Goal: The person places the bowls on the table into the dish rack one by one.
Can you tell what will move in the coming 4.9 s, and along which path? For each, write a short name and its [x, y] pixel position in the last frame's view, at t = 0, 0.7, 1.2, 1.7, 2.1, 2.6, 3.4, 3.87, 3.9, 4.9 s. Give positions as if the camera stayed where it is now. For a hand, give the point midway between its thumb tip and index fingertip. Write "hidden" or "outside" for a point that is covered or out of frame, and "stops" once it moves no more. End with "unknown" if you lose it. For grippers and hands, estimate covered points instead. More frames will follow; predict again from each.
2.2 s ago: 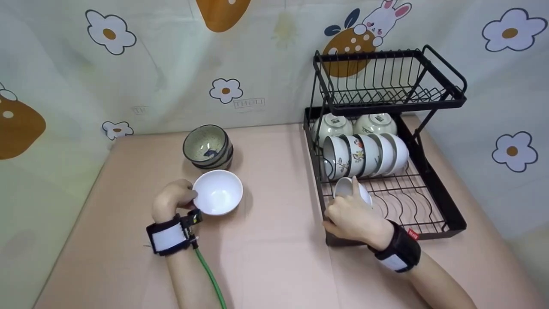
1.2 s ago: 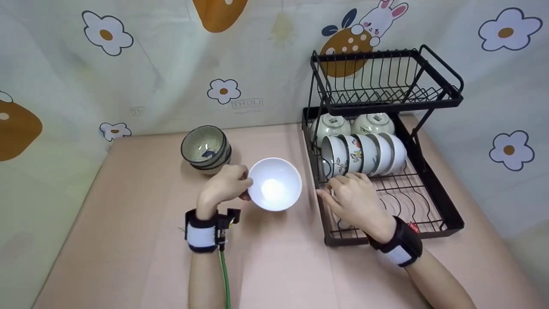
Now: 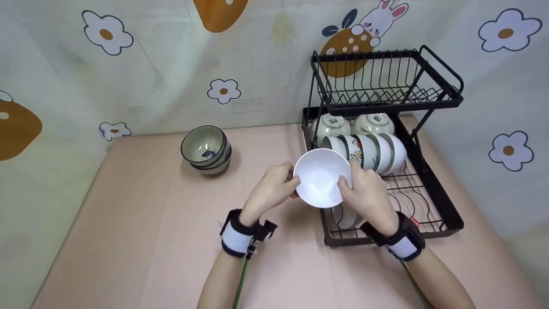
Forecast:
plain white bowl: [322, 178] [335, 170] [361, 156] [382, 158] [384, 172] [376, 189] [367, 195] stops
left hand: [294, 183] [309, 180] [316, 196] [320, 213] [323, 216] [323, 216] [322, 216] [323, 217] [323, 217] [318, 213]
right hand: [342, 175] [359, 164] [388, 152] [413, 153] [417, 169] [398, 178] [384, 184] [383, 185] [382, 186] [365, 186]

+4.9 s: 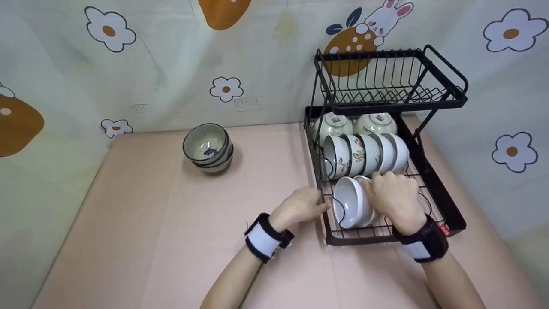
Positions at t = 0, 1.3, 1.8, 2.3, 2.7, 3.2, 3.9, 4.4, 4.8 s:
speckled green bowl with blue fish: [206, 142] [206, 142] [206, 142] [206, 142] [203, 137] [233, 134] [309, 155] [336, 166] [348, 173]
left hand: [321, 212] [187, 157] [195, 159] [192, 156] [188, 150] [212, 142] [285, 155] [311, 163] [322, 167]
right hand: [368, 186] [330, 214] [323, 216] [325, 223] [324, 219] [328, 199] [350, 169] [358, 167] [370, 167]

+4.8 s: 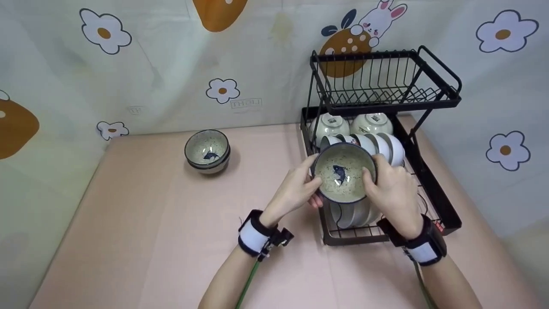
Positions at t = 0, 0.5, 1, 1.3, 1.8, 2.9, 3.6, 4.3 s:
speckled green bowl with blue fish: [344, 173] [349, 176] [352, 175] [356, 172] [388, 161] [399, 182] [383, 191] [379, 199]
left hand: [318, 168] [324, 171] [329, 171] [330, 170] [317, 188] [318, 199] stops
right hand: [366, 166] [367, 172] [369, 164] [377, 159] [411, 147] [409, 166] [387, 176] [377, 181]

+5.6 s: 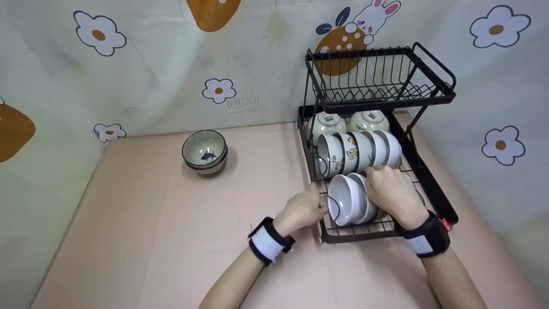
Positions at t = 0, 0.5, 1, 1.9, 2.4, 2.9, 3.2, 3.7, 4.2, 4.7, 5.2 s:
speckled green bowl with blue fish: [204, 149] [204, 149] [204, 149] [204, 149] [204, 147] [204, 148] [204, 148] [220, 139] [254, 140] [305, 157] [332, 171]
left hand: [317, 197] [317, 208] [305, 192] [194, 155] [191, 164] [189, 162] [188, 159] [200, 149] [232, 146] [278, 156] [304, 167]
right hand: [368, 180] [352, 182] [333, 199] [330, 241] [332, 239] [331, 238] [332, 237] [324, 230] [330, 191] [347, 168] [351, 174]

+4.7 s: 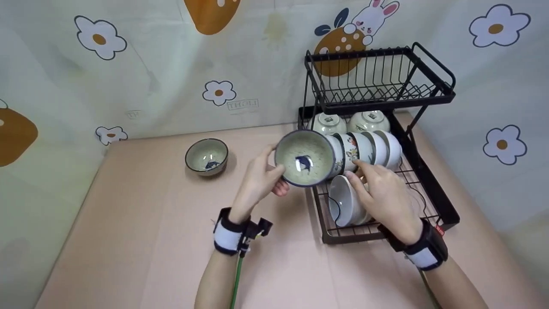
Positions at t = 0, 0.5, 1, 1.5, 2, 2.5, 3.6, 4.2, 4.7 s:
speckled green bowl with blue fish: [305, 158] [331, 172] [343, 176] [350, 173] [370, 161] [397, 154] [414, 172] [403, 180] [392, 186]
left hand: [278, 158] [304, 168] [315, 171] [325, 171] [326, 171] [314, 187] [316, 194] stops
right hand: [347, 169] [351, 175] [360, 177] [369, 172] [392, 156] [423, 149] [438, 160] [424, 175] [406, 175]

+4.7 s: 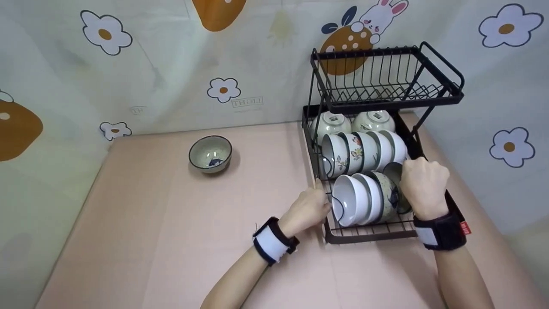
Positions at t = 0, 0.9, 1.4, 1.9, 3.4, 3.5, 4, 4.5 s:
left hand: [320, 193] [320, 193] [320, 193] [319, 192] [193, 158] [192, 162] [198, 167] [192, 166]
right hand: [411, 176] [402, 183] [393, 181] [388, 180] [325, 232] stops

